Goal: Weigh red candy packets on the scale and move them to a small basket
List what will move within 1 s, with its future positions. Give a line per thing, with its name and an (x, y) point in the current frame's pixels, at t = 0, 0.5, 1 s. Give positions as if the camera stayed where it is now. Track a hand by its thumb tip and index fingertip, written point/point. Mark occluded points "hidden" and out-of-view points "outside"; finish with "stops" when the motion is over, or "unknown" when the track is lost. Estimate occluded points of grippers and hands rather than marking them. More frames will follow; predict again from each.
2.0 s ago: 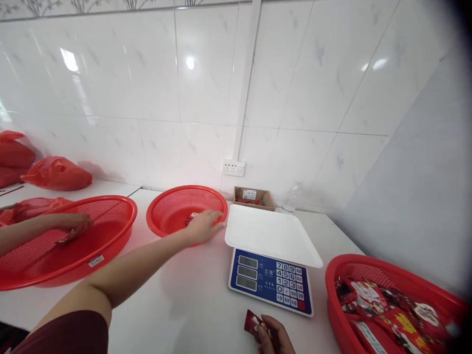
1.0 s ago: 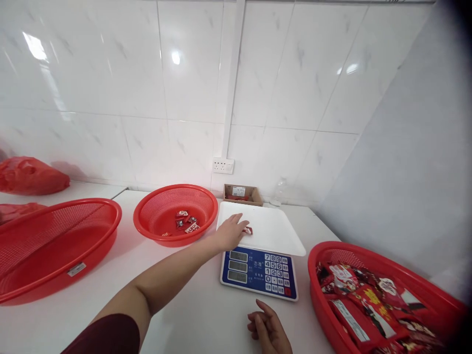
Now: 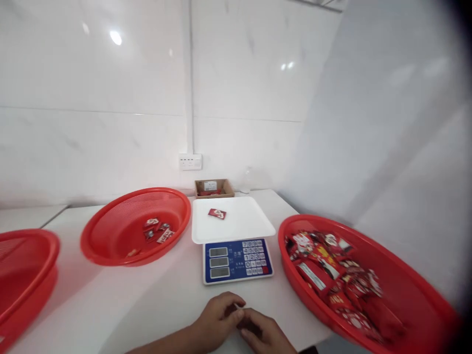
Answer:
left hand: (243, 308)/(247, 303) (244, 316)/(248, 314) (245, 319)/(249, 316)
right hand: (243, 324)/(235, 315) (343, 306)/(331, 278) unknown

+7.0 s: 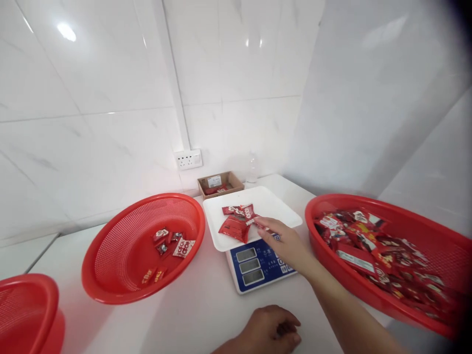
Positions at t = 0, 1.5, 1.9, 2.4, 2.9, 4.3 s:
small orange-red candy packet: (252, 222) (257, 208) (257, 208) (284, 251) (331, 328) outside
left hand: (297, 340)/(302, 327) (266, 292)/(270, 283) (249, 220)/(251, 218) (260, 204)/(255, 198) (327, 325)/(317, 291) (314, 339)/(314, 333)
right hand: (262, 230)/(255, 222) (294, 302)/(304, 320) (296, 304)/(306, 321) (297, 304)/(305, 320) (299, 322)/(291, 277) (294, 338)/(281, 328)

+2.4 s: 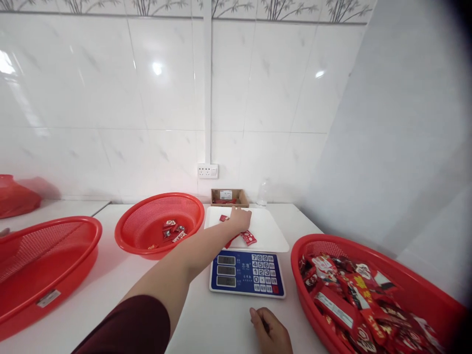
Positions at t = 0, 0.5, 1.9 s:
small orange-red candy packet: (249, 258) (259, 323) (249, 340)
left hand: (253, 221)/(252, 215) (265, 329)/(269, 302) (251, 337)/(253, 334)
right hand: (250, 310)/(256, 330) (247, 324)/(257, 290) (238, 333)/(233, 325)

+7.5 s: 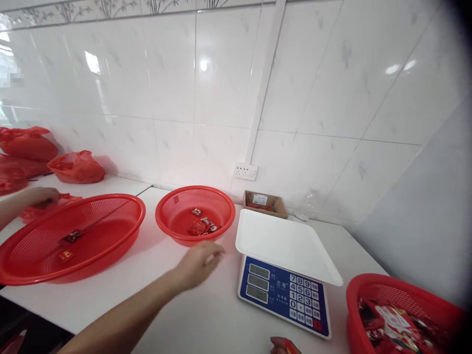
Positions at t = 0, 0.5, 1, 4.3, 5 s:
small orange-red candy packet: hidden hidden (295, 266) (255, 226) (255, 226)
dark red packet with white strip label: hidden hidden hidden outside (259, 239)
dark red packet with round white logo: hidden hidden hidden outside (279, 230)
left hand: (220, 260)/(230, 259) (273, 344)/(275, 344) (266, 345)/(271, 349) (274, 351)/(272, 353) outside

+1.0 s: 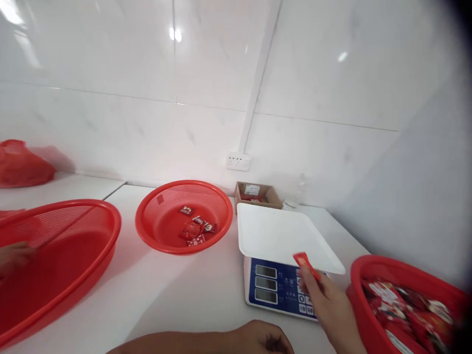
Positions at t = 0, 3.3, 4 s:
small orange-red candy packet: (304, 263) (257, 223) (257, 223)
dark red packet with white strip label: hidden outside (265, 238)
dark red packet with round white logo: hidden outside (285, 227)
right hand: (301, 270)/(298, 279) outside (282, 233)/(281, 214)

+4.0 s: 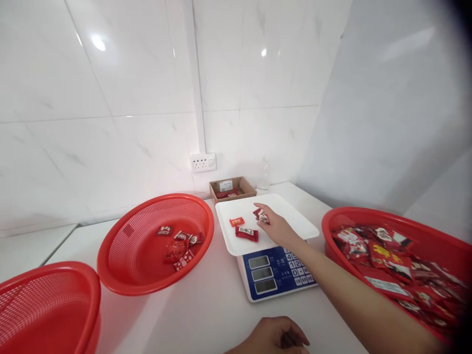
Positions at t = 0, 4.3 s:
dark red packet with round white logo: (261, 215) (248, 219)

